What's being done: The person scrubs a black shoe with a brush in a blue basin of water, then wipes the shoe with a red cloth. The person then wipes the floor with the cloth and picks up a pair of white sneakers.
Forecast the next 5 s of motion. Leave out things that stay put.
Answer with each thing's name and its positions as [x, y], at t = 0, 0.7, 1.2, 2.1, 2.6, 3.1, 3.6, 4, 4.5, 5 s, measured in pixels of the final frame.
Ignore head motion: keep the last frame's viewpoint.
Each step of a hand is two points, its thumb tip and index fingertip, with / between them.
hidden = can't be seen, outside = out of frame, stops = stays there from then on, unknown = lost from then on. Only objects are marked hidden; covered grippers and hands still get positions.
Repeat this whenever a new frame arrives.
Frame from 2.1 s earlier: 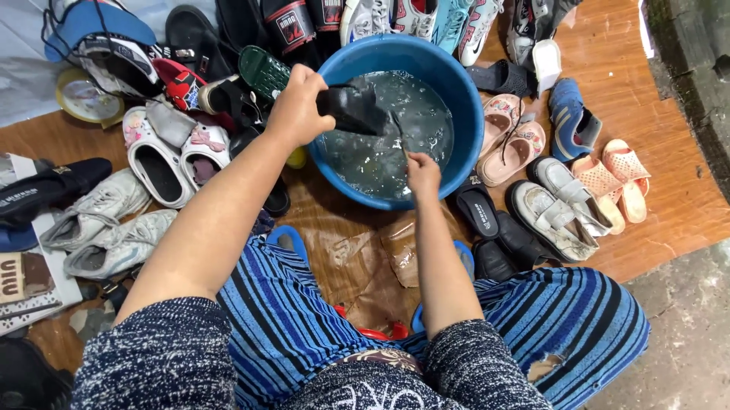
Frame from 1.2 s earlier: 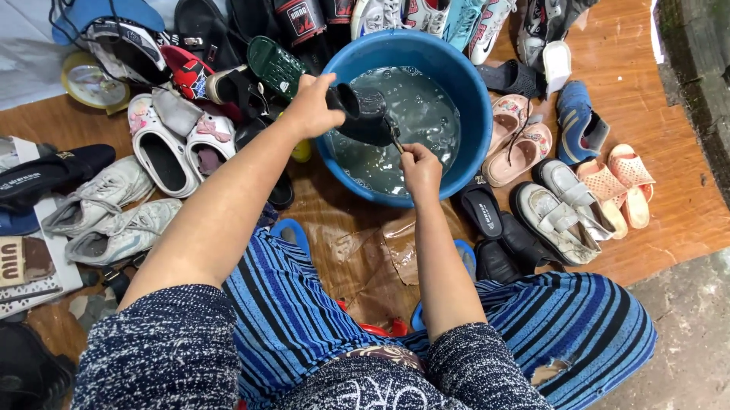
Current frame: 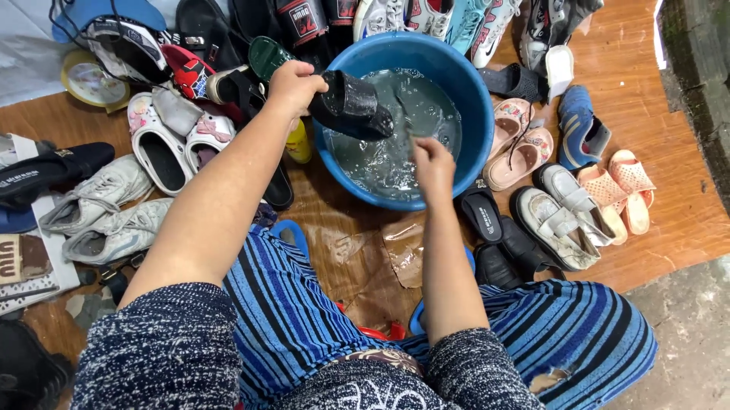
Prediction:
black slide sandal: [351, 107] [360, 102] [360, 105] [355, 112] [355, 108] [349, 90] [369, 99] [378, 104] [366, 111] [359, 107]
toothbrush: [406, 121] [348, 129] [358, 122] [394, 108] [404, 154] [377, 128] [352, 124] [360, 122] [366, 124] [398, 112]
left hand: [321, 87]/[313, 70] [336, 95]/[331, 76] [343, 100]/[334, 77] [337, 101]/[329, 77] [324, 90]/[317, 71] [314, 72]/[310, 57] [331, 76]/[331, 63] [351, 96]/[342, 75] [344, 112]/[343, 81] [339, 104]/[337, 73]
right hand: [417, 149]/[414, 143] [350, 165]/[347, 157] [358, 155]/[358, 151] [398, 139]/[400, 131] [411, 169]/[406, 167] [385, 159]/[380, 136] [366, 160]/[362, 141] [363, 156]/[363, 136] [367, 156]/[368, 140] [403, 151]/[402, 133]

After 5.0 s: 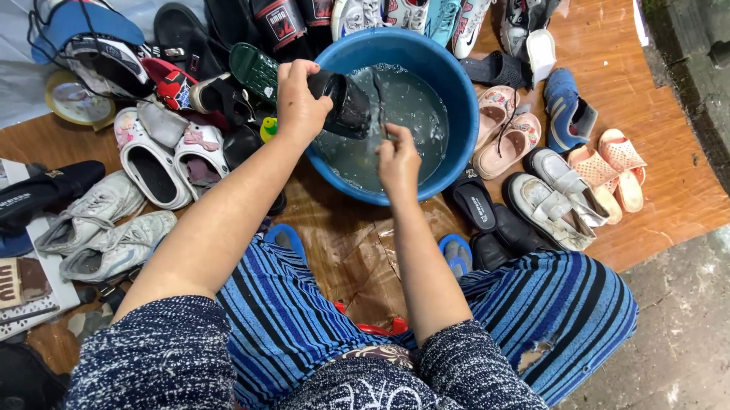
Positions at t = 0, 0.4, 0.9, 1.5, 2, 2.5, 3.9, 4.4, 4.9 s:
black slide sandal: [341, 104] [345, 110] [342, 112] [329, 111] [345, 127] [347, 131] [332, 105] [330, 105] [344, 114]
toothbrush: [380, 106] [378, 128] [380, 134] [409, 139] [378, 136] [380, 139] [404, 137] [385, 134] [387, 130]
left hand: [322, 102]/[317, 71] [315, 107]/[306, 104] [309, 106]/[310, 108] [303, 106]/[297, 109] [319, 119]/[308, 105] [321, 115]/[314, 121] [302, 114]/[292, 94] [306, 109]/[296, 96] [308, 111]/[310, 111]
right hand: [388, 144]/[386, 127] [393, 145]/[385, 135] [395, 148]/[387, 137] [435, 164]/[428, 152] [382, 142]/[377, 130] [385, 143]/[380, 132] [422, 156]/[420, 151] [408, 153]/[406, 143] [399, 147]/[398, 138]

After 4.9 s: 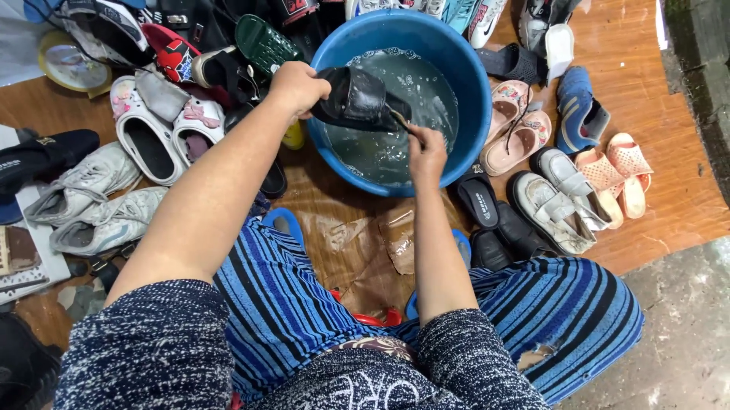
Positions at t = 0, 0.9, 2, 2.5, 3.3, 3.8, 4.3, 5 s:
black slide sandal: [358, 100] [357, 85] [345, 86] [352, 98] [347, 93] [350, 86] [358, 85] [361, 98]
toothbrush: [400, 120] [388, 130] [404, 157] [382, 118] [415, 157] [387, 108] [384, 108] [403, 106]
left hand: [322, 95]/[323, 94] [315, 90]/[315, 58] [310, 82]/[306, 82] [315, 87]/[310, 91] [310, 87]/[304, 92] [329, 95]/[318, 90] [330, 105]/[323, 82] [329, 114]/[328, 84]
right hand: [411, 138]/[410, 129] [397, 142]/[394, 134] [425, 160]/[425, 162] [391, 134]/[388, 120] [433, 159]/[433, 164] [401, 136]/[396, 117] [397, 140]/[394, 119] [417, 137]/[415, 122]

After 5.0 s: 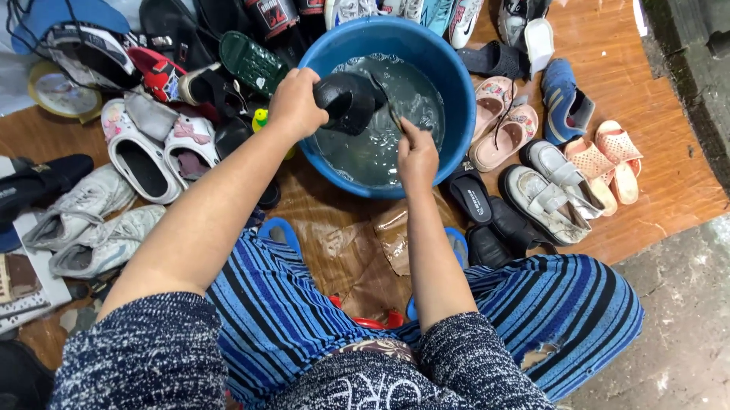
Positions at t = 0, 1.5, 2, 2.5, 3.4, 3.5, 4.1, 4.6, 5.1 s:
black slide sandal: [348, 101] [335, 90] [342, 91] [339, 93] [352, 106] stops
toothbrush: [390, 107] [379, 115] [388, 107] [378, 122] [390, 126] [391, 124] [399, 112] [384, 118] [411, 97]
left hand: [318, 119]/[315, 90] [321, 96]/[310, 99] [325, 90]/[300, 90] [320, 90]/[310, 95] [312, 90]/[311, 85] [316, 96]/[320, 93] [316, 101]/[318, 99] [314, 113]/[321, 100] [323, 112]/[327, 108]
right hand: [406, 137]/[403, 122] [391, 143]/[389, 127] [395, 138]/[396, 122] [391, 147]/[388, 133] [401, 146]/[397, 131] [404, 144]/[400, 131] [416, 143]/[413, 130] [399, 139]/[397, 123] [401, 128]/[404, 125]

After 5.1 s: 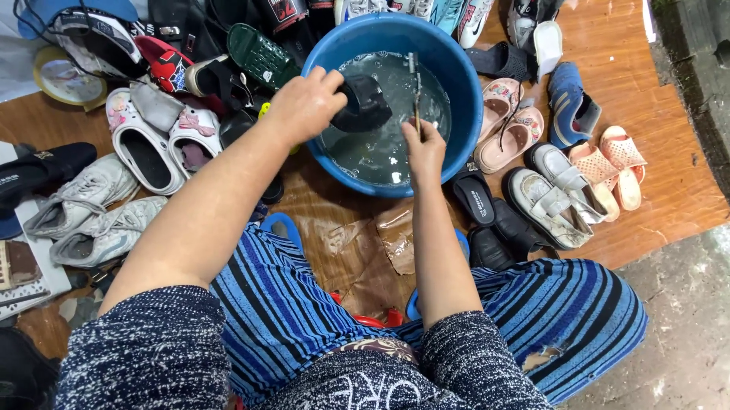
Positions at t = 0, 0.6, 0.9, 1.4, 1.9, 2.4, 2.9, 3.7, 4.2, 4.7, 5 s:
black slide sandal: [359, 104] [394, 122] [410, 117] [417, 117] [405, 119] [381, 119] [346, 101] [344, 100] [334, 98] [336, 92] [335, 100]
toothbrush: [416, 95] [426, 90] [458, 97] [469, 95] [456, 95] [413, 83] [406, 119] [386, 145] [370, 96] [378, 97] [384, 112]
left hand: [328, 109]/[332, 104] [366, 114]/[396, 82] [340, 127]/[335, 129] [359, 148]/[361, 147] [356, 128]/[365, 86] [352, 132]/[363, 115] [316, 123]/[321, 92] [317, 122]/[321, 90] [310, 117]/[310, 87] [310, 114]/[305, 86] [309, 120]/[311, 93]
right hand: [405, 126]/[408, 124] [392, 119]/[410, 126] [428, 117]/[435, 125] [435, 119]/[443, 122] [420, 116]/[433, 124] [376, 116]/[401, 116] [407, 145]/[413, 141] [401, 152]/[406, 158] [385, 130]/[386, 116] [385, 132]/[390, 114] [394, 138]/[397, 128]

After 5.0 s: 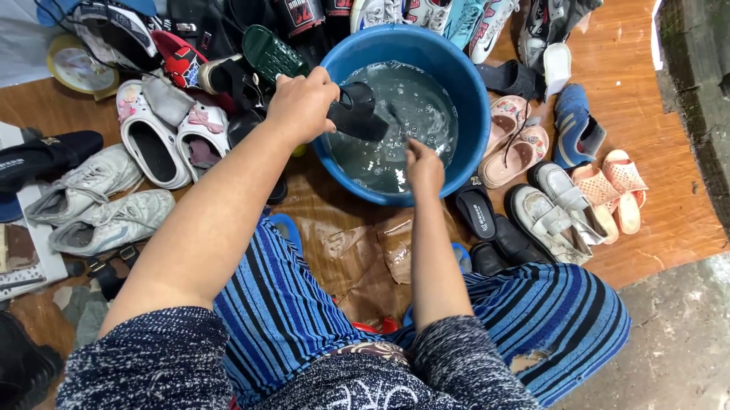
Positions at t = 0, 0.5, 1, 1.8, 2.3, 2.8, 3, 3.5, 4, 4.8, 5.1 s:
black slide sandal: [356, 112] [349, 108] [353, 108] [364, 101] [370, 109] [380, 115] [380, 115] [371, 100] [363, 106] stops
toothbrush: [400, 125] [393, 116] [381, 127] [386, 114] [404, 112] [413, 107] [411, 116] [411, 126] [417, 134] [408, 132] [395, 133]
left hand: [328, 130]/[333, 104] [316, 120]/[323, 101] [322, 123]/[328, 102] [345, 107]/[339, 113] [348, 116]/[347, 118] [355, 121]/[351, 125] [351, 115]/[349, 120] [335, 100]/[335, 104] [325, 99]/[330, 106] [324, 101]/[328, 105] [332, 102]/[337, 104]
right hand: [408, 152]/[412, 142] [406, 151]/[405, 134] [395, 147]/[392, 131] [402, 143]/[399, 127] [424, 142]/[420, 128] [431, 136]/[429, 121] [429, 144]/[426, 130] [422, 153]/[420, 138] [429, 157]/[426, 147] [425, 157]/[422, 146] [405, 153]/[404, 139]

